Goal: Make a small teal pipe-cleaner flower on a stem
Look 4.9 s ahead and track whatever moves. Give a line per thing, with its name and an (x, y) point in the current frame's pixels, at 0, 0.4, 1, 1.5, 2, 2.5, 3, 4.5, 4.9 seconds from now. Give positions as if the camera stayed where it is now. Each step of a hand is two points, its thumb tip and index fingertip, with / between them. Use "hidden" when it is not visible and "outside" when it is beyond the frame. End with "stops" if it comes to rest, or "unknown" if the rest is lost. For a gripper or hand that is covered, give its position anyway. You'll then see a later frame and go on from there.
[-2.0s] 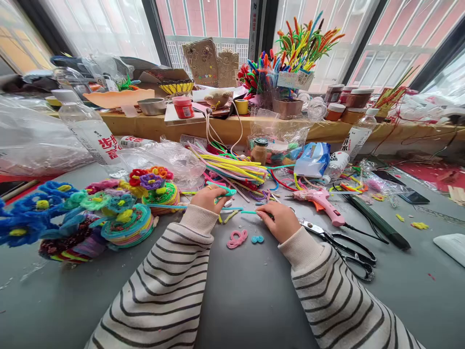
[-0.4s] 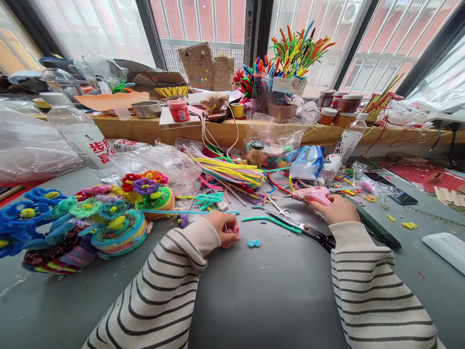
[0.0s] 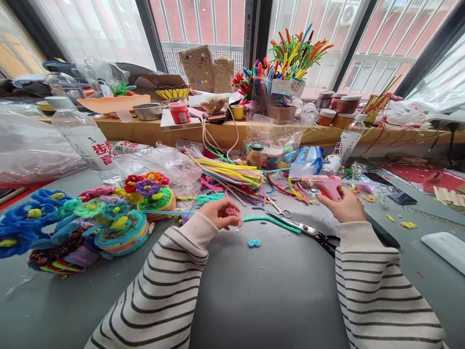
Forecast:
pink hot glue gun: (326, 185) (309, 185) (306, 187) (306, 189) (296, 193) (298, 192) (296, 193) (294, 191) (292, 192)
pink looped pipe-cleaner piece: (232, 215) (238, 204) (237, 202) (258, 200) (278, 203) (278, 204) (276, 204) (249, 205) (254, 213)
left hand: (242, 219)/(240, 213) (245, 205)/(238, 204) (244, 197)/(243, 201) (258, 196)/(254, 197) (276, 200)/(272, 202) (243, 192)/(240, 191) (274, 205)/(271, 209) (241, 210)/(248, 211) (253, 210)/(247, 213)
right hand: (318, 194)/(331, 191) (302, 194)/(311, 194) (297, 196)/(303, 202) (301, 189)/(299, 192) (288, 193)/(288, 197) (292, 192)/(292, 197) (289, 192)/(288, 198) (291, 191)/(287, 193) (289, 193)/(284, 194)

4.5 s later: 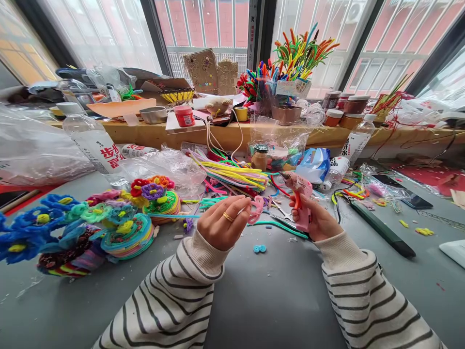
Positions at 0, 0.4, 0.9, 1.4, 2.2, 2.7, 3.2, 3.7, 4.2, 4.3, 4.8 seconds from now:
pink looped pipe-cleaner piece: (255, 209) (260, 217) (253, 206) (245, 202) (241, 196) (249, 199) stops
left hand: (247, 215)/(254, 216) (259, 214)/(253, 217) (255, 206)/(252, 203) (244, 201)/(241, 198) (239, 200)/(236, 198) (251, 204)/(247, 205) (256, 207)/(250, 208) stops
right hand: (298, 195)/(294, 196) (296, 197)/(291, 198) (294, 197)/(291, 197) (295, 198)/(291, 198) (296, 196)/(291, 199) (290, 202)/(303, 201) (294, 202)/(306, 196) (293, 202)/(308, 194) stops

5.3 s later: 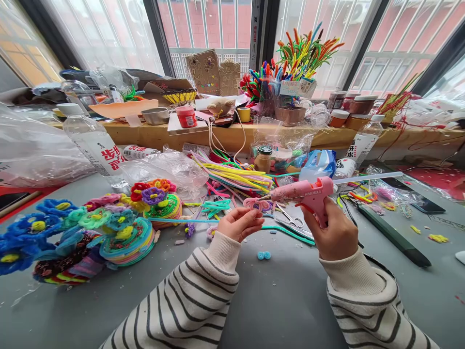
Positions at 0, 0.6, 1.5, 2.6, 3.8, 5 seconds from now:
pink hot glue gun: (310, 193) (308, 194) (311, 193) (321, 192) hidden (321, 210)
pink looped pipe-cleaner piece: (256, 205) (255, 205) (255, 210) (228, 191) (234, 196) (242, 203)
left hand: (261, 211)/(251, 211) (260, 211)/(252, 212) (261, 213)/(260, 209) (232, 193)/(228, 193) (236, 197)/(233, 196) (247, 205)/(243, 204)
right hand: (304, 208)/(316, 197) (304, 209)/(315, 197) (302, 209)/(314, 200) (325, 215)/(314, 201) unknown

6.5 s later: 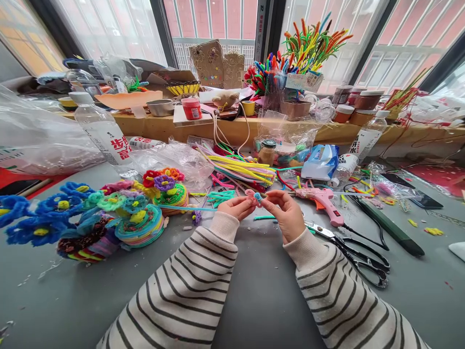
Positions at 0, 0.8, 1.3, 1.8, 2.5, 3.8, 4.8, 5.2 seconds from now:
left hand: (256, 200)/(254, 199) (260, 203)/(254, 200) (261, 205)/(251, 198) (263, 204)/(253, 200) (263, 202)/(256, 196) (266, 207)/(257, 196) stops
right hand: (263, 202)/(268, 195) (262, 203)/(267, 196) (263, 203)/(267, 196) (265, 206)/(267, 197) (269, 205)/(268, 199) (272, 210)/(269, 206) stops

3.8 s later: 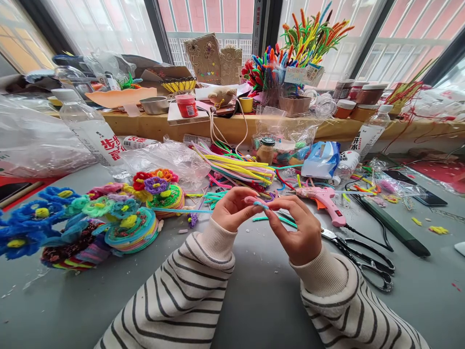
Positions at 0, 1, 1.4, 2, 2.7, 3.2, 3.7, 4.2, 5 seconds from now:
small blue pipe-cleaner double coil: (260, 205) (258, 205) (258, 205) (262, 200) (263, 201) (262, 200) (261, 201) (258, 200) (251, 198)
left hand: (264, 209)/(255, 197) (264, 209)/(255, 198) (262, 209)/(253, 198) (261, 204)/(257, 195) (261, 205)/(256, 197) (261, 206)/(253, 196) (262, 208)/(258, 201) (258, 204)/(253, 197) (255, 202)/(248, 193)
right hand: (271, 212)/(268, 208) (270, 214)/(265, 210) (269, 214)/(266, 211) (271, 207)/(269, 205) (267, 206)/(269, 203) (267, 205)/(268, 200) (268, 205)/(266, 202) (267, 208)/(266, 194) (260, 215)/(255, 199)

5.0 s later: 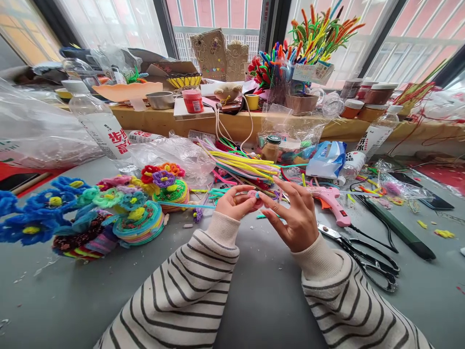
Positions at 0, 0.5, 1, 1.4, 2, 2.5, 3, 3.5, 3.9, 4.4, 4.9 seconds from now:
pink looped pipe-cleaner piece: (255, 197) (254, 197) (254, 197) (255, 197) (258, 196) (264, 197) (266, 198) (268, 198) (268, 199) (272, 199) (272, 197)
small blue pipe-cleaner double coil: (257, 195) (256, 195) (256, 196) (257, 196) (261, 195) (267, 194) (266, 194) (268, 195) stops
left hand: (261, 198)/(253, 189) (261, 198)/(251, 190) (260, 198)/(251, 191) (260, 198)/(250, 191) (261, 199)/(251, 191) (268, 205)/(256, 194) (262, 197)/(253, 191) stops
right hand: (265, 212)/(261, 196) (266, 212)/(260, 197) (265, 211)/(260, 195) (265, 211)/(259, 196) (276, 201)/(270, 191) (276, 198)/(275, 200) (278, 196)/(277, 197) (271, 202)/(271, 202) (271, 202)/(271, 203) (277, 200)/(276, 200) (277, 199)/(275, 197)

